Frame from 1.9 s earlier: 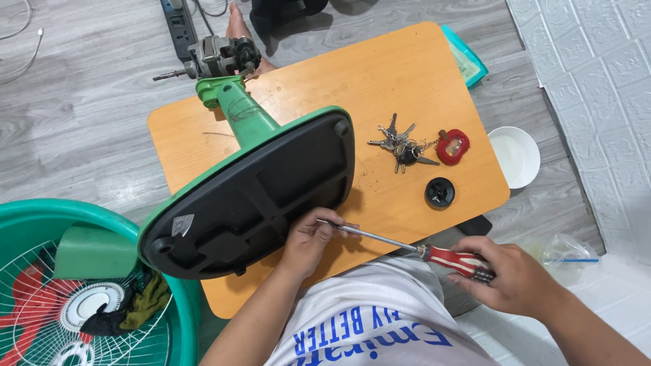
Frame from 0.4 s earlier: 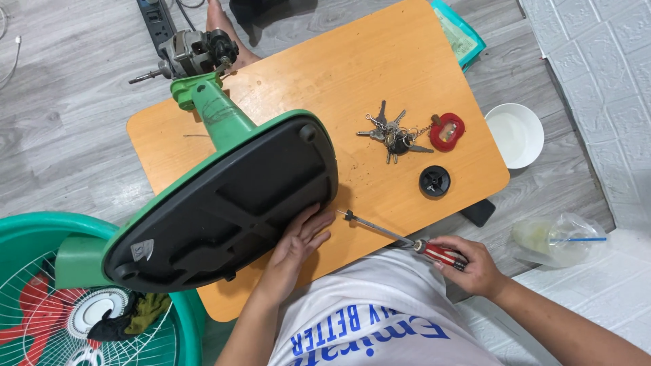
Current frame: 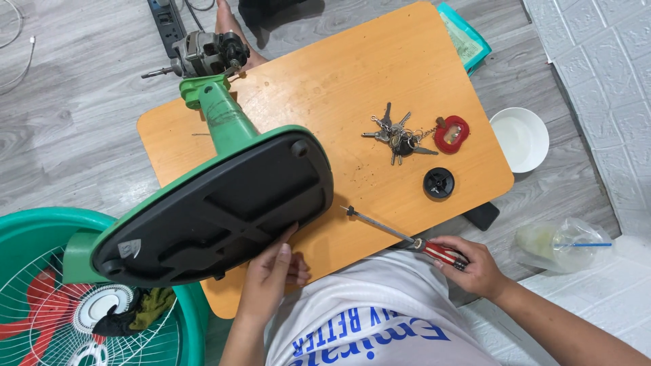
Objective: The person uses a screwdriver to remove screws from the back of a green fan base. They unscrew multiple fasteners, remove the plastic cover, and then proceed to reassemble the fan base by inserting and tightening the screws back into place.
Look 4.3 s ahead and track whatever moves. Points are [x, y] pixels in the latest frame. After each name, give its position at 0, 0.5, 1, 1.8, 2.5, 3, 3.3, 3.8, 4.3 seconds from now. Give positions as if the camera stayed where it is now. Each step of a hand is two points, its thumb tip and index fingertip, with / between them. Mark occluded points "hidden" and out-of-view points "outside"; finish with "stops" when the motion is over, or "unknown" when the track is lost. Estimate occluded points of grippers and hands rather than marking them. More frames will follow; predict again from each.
green fan base with black underside: [217, 206] [217, 203] [231, 193] [231, 192] [231, 196] [229, 202] stops
screwdriver with stars-and-stripes handle: [415, 243] [406, 244] [408, 240] [408, 239] [408, 249] [399, 258] [399, 249] [403, 247] [407, 240]
small black rubber foot with screw: [350, 211] [340, 212] [346, 203] [348, 195] [346, 212] [333, 227] [338, 234] [339, 229] [331, 229]
left hand: [285, 247]/[295, 231] [289, 246]/[291, 225] [300, 236]/[299, 216] [301, 234]/[299, 214] [322, 236]/[317, 220] [325, 242]/[321, 219] [327, 240]/[324, 218] [344, 244]/[334, 221] [337, 237]/[333, 225]
right hand: [438, 267]/[433, 242] [425, 267]/[421, 244] [425, 265]/[423, 241] [425, 265]/[424, 240] [423, 273]/[425, 249] [412, 280]/[416, 257] [414, 273]/[417, 250] [417, 263]/[418, 244] [426, 258]/[425, 238]

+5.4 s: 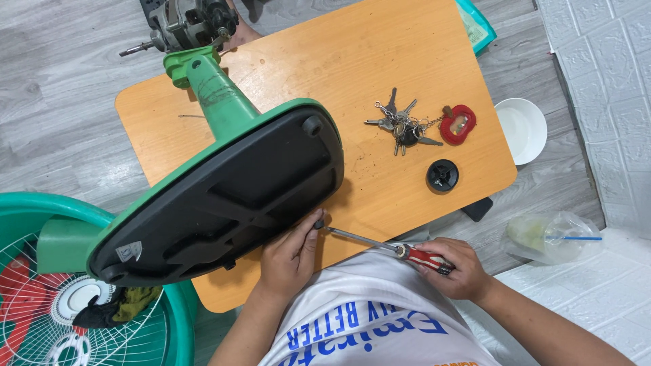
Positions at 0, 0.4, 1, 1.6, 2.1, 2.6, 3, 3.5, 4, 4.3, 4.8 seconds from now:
green fan base with black underside: [220, 191] [220, 192] [221, 191] [223, 188] [224, 186] [238, 174] [230, 180] stops
screwdriver with stars-and-stripes handle: [397, 249] [396, 249] [394, 248] [392, 249] [391, 252] [392, 251] [402, 243] stops
small black rubber foot with screw: [319, 225] [319, 223] [319, 222] [323, 220] [327, 217] [331, 212] [347, 201] [351, 194] stops
left hand: [312, 229]/[322, 209] [313, 228]/[321, 209] [314, 227]/[321, 210] [318, 226]/[317, 211] [326, 231]/[321, 209] [323, 229]/[314, 202] [319, 228]/[307, 203] [316, 225]/[317, 204] stops

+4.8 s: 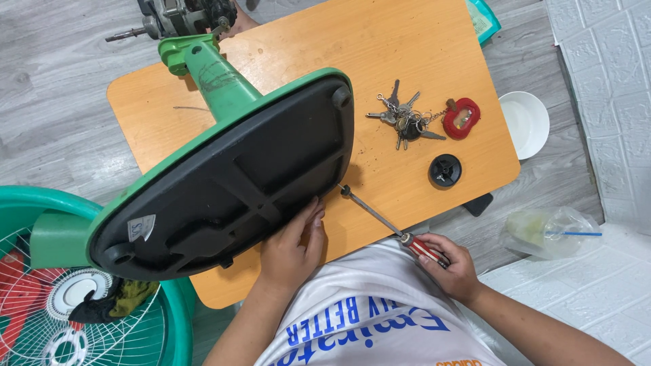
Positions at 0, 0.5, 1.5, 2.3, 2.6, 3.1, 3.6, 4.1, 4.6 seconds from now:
green fan base with black underside: [226, 174] [231, 175] [232, 109] [178, 56] [176, 37] [180, 41] stops
screwdriver with stars-and-stripes handle: [403, 237] [401, 241] [433, 194] [427, 139] stops
small black rubber foot with screw: [346, 190] [345, 191] [337, 194] [341, 188] [343, 186] [338, 122] [336, 95] [336, 98] [331, 99]
left hand: [314, 219]/[317, 198] [318, 220]/[314, 201] [177, 146]/[110, 106] [112, 86]/[41, 33] [115, 64]/[48, 9] [124, 56]/[57, 9] [96, 35]/[57, 2] [92, 31]/[53, 4] [103, 23]/outside
right hand: [414, 258]/[412, 237] [425, 266]/[418, 245] [449, 225]/[453, 204] [337, 197]/[329, 179] [335, 184]/[338, 179] [325, 123]/[326, 108] [330, 93]/[326, 79] [331, 94]/[326, 82] [325, 95]/[319, 84]

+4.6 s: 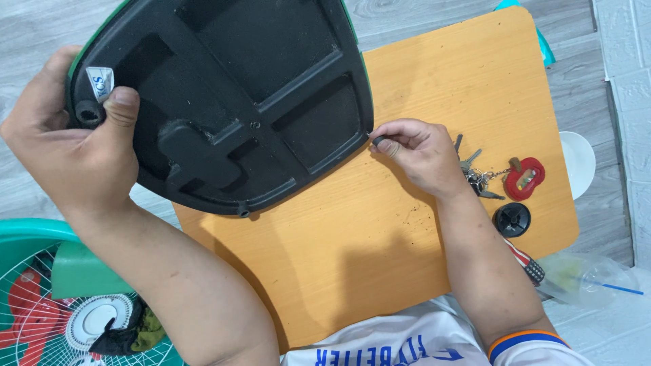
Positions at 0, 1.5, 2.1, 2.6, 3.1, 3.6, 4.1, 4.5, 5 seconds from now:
green fan base with black underside: [229, 91] [217, 95] [229, 82] [229, 65] [219, 72] [210, 66] [212, 67] [205, 67] [201, 66]
small black rubber foot with screw: [377, 140] [365, 128] [351, 138] hidden hidden hidden hidden hidden hidden
left hand: [142, 80]/[93, 43] [121, 78]/[75, 45] [124, 60]/[84, 20] [112, 52]/outside [124, 50]/outside [110, 43]/outside [158, 72]/outside [333, 132]/[340, 107] [327, 126]/[332, 114]
right hand: [378, 146]/[372, 134] [366, 137]/[363, 92] [356, 143]/[354, 100] [356, 137]/[356, 96] [350, 129]/[345, 94] [339, 130]/[340, 93] [337, 131]/[338, 94] [340, 130]/[338, 94] [335, 129]/[335, 90]

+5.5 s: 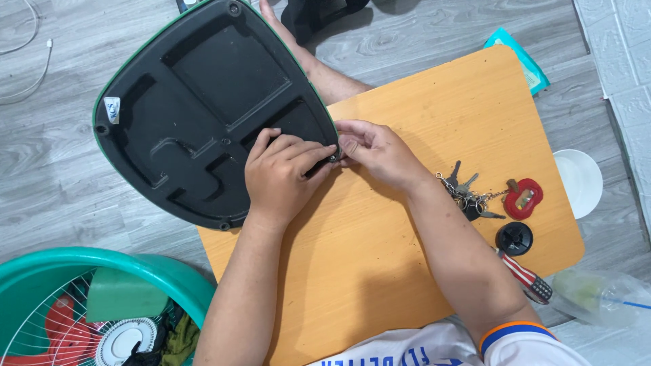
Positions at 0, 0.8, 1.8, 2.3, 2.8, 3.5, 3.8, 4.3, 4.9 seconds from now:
screwdriver with stars-and-stripes handle: [510, 263] [510, 263] [510, 263] [510, 263] [500, 264] [492, 265] [491, 268] [465, 195] [438, 200]
right hand: [340, 140]/[330, 126] [328, 163]/[330, 130] [328, 160]/[328, 129] [325, 163]/[328, 128] [416, 230]/[413, 197] [520, 311]/[530, 277] [560, 301]/[582, 276] [557, 231]/[568, 206] [509, 245]/[532, 229]

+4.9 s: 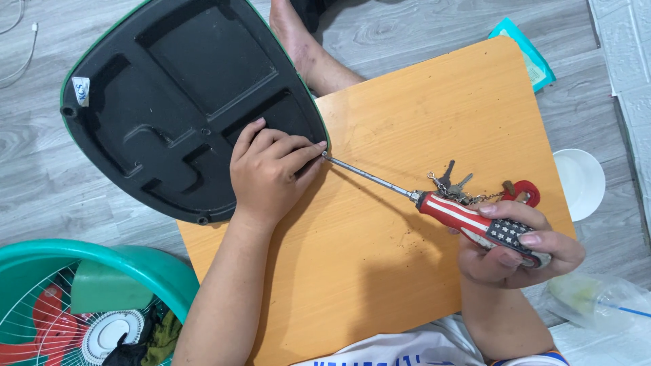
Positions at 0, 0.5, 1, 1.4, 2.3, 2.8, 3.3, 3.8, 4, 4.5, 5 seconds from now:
screwdriver with stars-and-stripes handle: [431, 204] [404, 225] [392, 232] [396, 228] [392, 225] [393, 226] [404, 218] [402, 216] [402, 221] [403, 215] [409, 212]
right hand: [505, 256]/[532, 239] [432, 309]/[468, 299] [424, 331]/[445, 308] [428, 314]/[444, 310] [430, 306]/[453, 313] [422, 300]/[471, 268] [439, 310]/[464, 261] [445, 317]/[459, 253] [473, 308]/[473, 271] [455, 292]/[467, 281] [448, 300]/[468, 243]

